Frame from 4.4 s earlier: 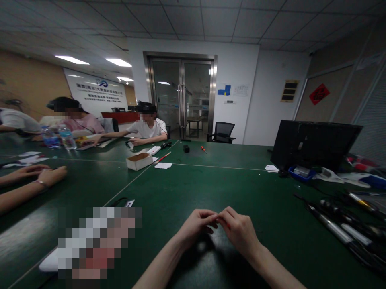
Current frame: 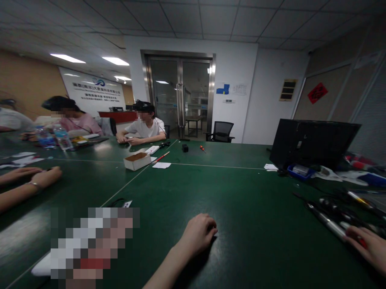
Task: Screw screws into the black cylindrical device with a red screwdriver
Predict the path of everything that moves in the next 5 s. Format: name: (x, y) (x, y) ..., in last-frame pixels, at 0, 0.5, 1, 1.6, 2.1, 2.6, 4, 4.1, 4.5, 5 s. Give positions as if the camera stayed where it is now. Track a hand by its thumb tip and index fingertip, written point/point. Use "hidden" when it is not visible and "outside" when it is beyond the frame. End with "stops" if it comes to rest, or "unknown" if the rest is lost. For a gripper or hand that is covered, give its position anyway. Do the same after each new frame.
black and silver cylindrical device: (333, 227) (333, 227) (334, 227) (273, 227) (209, 230) stops
red screwdriver: (362, 242) (364, 244) hidden hidden hidden (242, 235) (215, 199) stops
left hand: (214, 231)/(217, 232) (215, 230)/(217, 233) (214, 231)/(217, 232) (216, 230)/(218, 227) (210, 242)/(215, 228) (210, 242)/(212, 224) (213, 236)/(218, 229) stops
right hand: (349, 237)/(346, 237) (345, 237)/(345, 240) (343, 237)/(347, 237) (280, 235)/(277, 232) (221, 243)/(215, 229) (239, 236)/(233, 238) (208, 201)/(211, 193) stops

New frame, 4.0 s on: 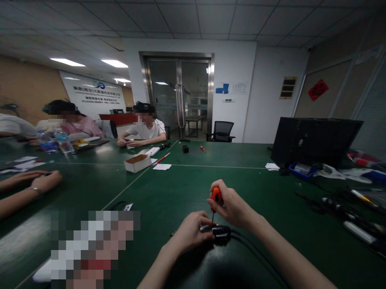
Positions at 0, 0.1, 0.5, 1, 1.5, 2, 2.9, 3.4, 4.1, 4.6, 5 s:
red screwdriver: (215, 201) (215, 201) (215, 201) (215, 201) (214, 201) (214, 203) (217, 208) (218, 209) (219, 207) stops
right hand: (209, 203)/(211, 194) (208, 203)/(210, 195) (208, 202)/(211, 195) (208, 203)/(210, 194) (208, 204)/(210, 194) (214, 210)/(203, 199) (211, 213)/(214, 208) (211, 214)/(215, 210) (220, 210)/(214, 205) (219, 213)/(215, 206) (214, 208)/(217, 203)

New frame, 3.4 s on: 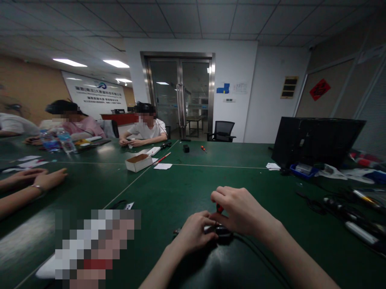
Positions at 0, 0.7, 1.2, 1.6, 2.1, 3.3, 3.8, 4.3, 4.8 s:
right hand: (212, 214)/(216, 209) (221, 209)/(214, 204) (220, 213)/(216, 205) (215, 207)/(218, 203) (216, 207)/(215, 202) (215, 207)/(217, 201) (221, 208)/(217, 203) (221, 209)/(219, 204) (215, 208)/(221, 203)

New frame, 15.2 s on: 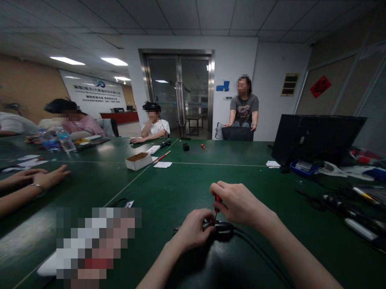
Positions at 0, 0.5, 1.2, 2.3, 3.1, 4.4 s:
right hand: (216, 204)/(213, 199) (213, 204)/(216, 198) (221, 207)/(212, 203) (217, 204)/(210, 200) (206, 200)/(215, 198) (208, 203)/(216, 198)

